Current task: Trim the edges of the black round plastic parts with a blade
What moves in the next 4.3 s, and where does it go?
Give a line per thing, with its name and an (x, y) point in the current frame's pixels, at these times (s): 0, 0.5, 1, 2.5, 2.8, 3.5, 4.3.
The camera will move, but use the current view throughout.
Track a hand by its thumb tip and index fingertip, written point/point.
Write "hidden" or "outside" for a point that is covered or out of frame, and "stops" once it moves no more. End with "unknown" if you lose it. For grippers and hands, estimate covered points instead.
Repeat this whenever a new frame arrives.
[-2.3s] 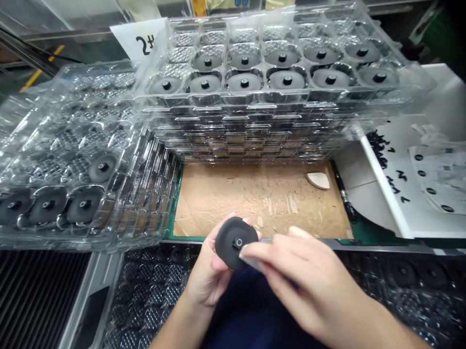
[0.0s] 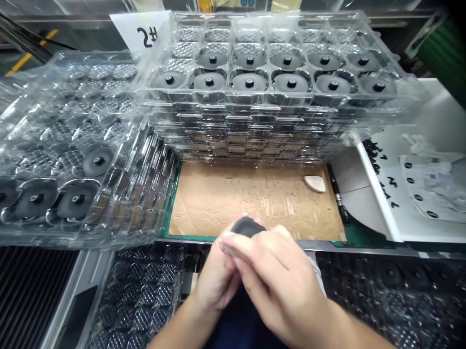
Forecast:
black round plastic part: (246, 231) (253, 254) hidden hidden hidden (261, 258) (291, 299)
white wedge-shaped pad: (229, 248) (273, 251) hidden hidden (248, 230) (269, 210) (269, 210)
left hand: (244, 252)/(247, 219) (244, 273)/(253, 226) unknown
right hand: (255, 262)/(235, 245) (281, 259)/(260, 250) (281, 246)/(255, 247) (256, 260)/(231, 263) (261, 231)/(241, 228) (287, 238)/(277, 230) (309, 319)/(316, 320)

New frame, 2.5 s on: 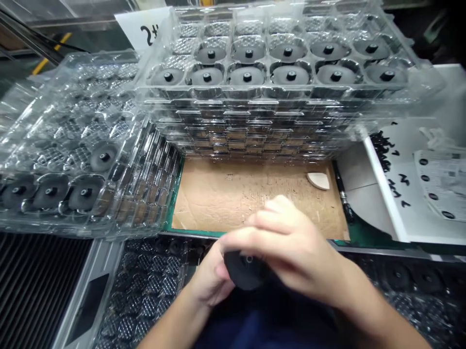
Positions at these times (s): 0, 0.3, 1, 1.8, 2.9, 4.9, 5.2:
black round plastic part: hidden hidden (252, 252) (280, 293) (391, 307) hidden hidden
white wedge-shaped pad: hidden (242, 226) (269, 207) stops
right hand: (242, 253)/(220, 255) (251, 226)/(233, 222) (282, 235)/(272, 226) (296, 313)/(303, 314) (403, 315)/(383, 297) unknown

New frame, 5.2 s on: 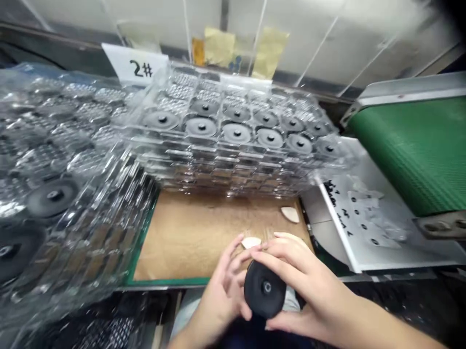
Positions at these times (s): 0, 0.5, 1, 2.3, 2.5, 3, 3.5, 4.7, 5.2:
black round plastic part: (265, 288) (201, 259) (194, 243) (242, 253) (240, 247) (227, 229) (226, 226) (232, 264) (250, 308)
white wedge-shaped pad: (251, 242) (251, 242) (247, 251) (255, 255) (258, 250) (257, 240) (240, 241) hidden (269, 305)
left hand: (244, 310)/(240, 238) (188, 272)/(201, 244) (183, 245)/(188, 235) (249, 263)/(237, 233) (247, 253)/(235, 227) (220, 226)/(222, 220) (235, 232)/(220, 215) (242, 288)/(232, 252) (250, 338)/(243, 272)
right hand: (266, 328)/(252, 262) (213, 289)/(194, 266) (246, 252)/(246, 245) (264, 264)/(251, 253) (262, 259)/(248, 253) (253, 238)/(250, 233) (249, 231)/(238, 230) (245, 281)/(227, 279) (272, 312)/(255, 310)

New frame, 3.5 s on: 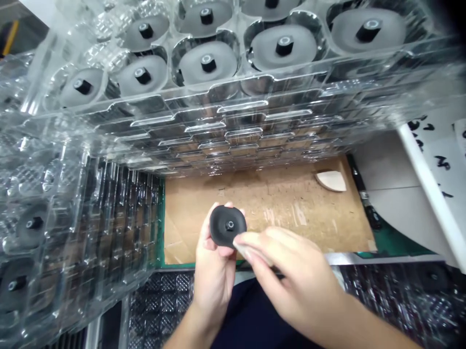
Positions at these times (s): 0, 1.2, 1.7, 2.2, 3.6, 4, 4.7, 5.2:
black round plastic part: (228, 226) (235, 288) outside hidden (227, 327) outside outside (240, 342)
white wedge-shaped pad: (245, 251) hidden outside hidden outside outside (259, 346) (282, 253)
left hand: (240, 236)/(220, 208) (246, 340)/(239, 262) outside/(249, 306) unknown
right hand: (258, 239)/(242, 234) outside outside unknown

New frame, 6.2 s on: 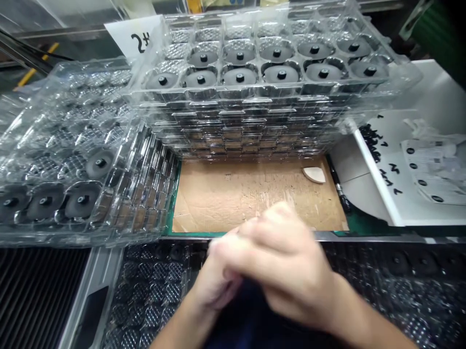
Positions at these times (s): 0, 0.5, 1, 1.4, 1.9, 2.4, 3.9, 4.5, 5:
black round plastic part: (236, 225) (234, 222) (238, 217) (237, 229) (234, 240) (246, 245) (252, 233) (241, 225) (243, 237)
white wedge-shaped pad: (270, 224) (265, 223) (226, 224) (323, 226) (224, 223) hidden (250, 207) (230, 231) (264, 240)
right hand: (249, 238)/(225, 244) (265, 218)/(258, 217) (243, 230)/(227, 222) (322, 223)/(313, 213) (247, 241)/(226, 229) (261, 214)/(237, 219) (265, 208)/(246, 208) (253, 243)/(232, 232) (269, 241)/(250, 237)

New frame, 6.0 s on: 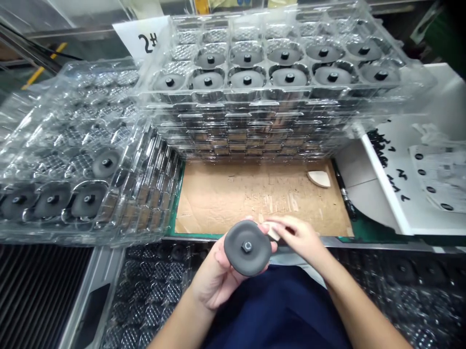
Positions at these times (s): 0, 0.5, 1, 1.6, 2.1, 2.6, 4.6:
black round plastic part: (248, 247) (236, 241) (237, 227) (224, 250) (209, 256) (187, 264) hidden
white wedge-shaped pad: (273, 233) (267, 215) (225, 247) (279, 213) stops
left hand: (226, 254)/(249, 222) (218, 256)/(234, 221) (230, 239)/(237, 215) (199, 254)/(226, 222) (221, 274)/(183, 233) (178, 268)/(182, 267) unknown
right hand: (273, 226)/(265, 225) (268, 211)/(259, 211) (237, 250)/(218, 248) (273, 219)/(269, 205) (237, 251)/(228, 233) (216, 248)/(224, 250) outside

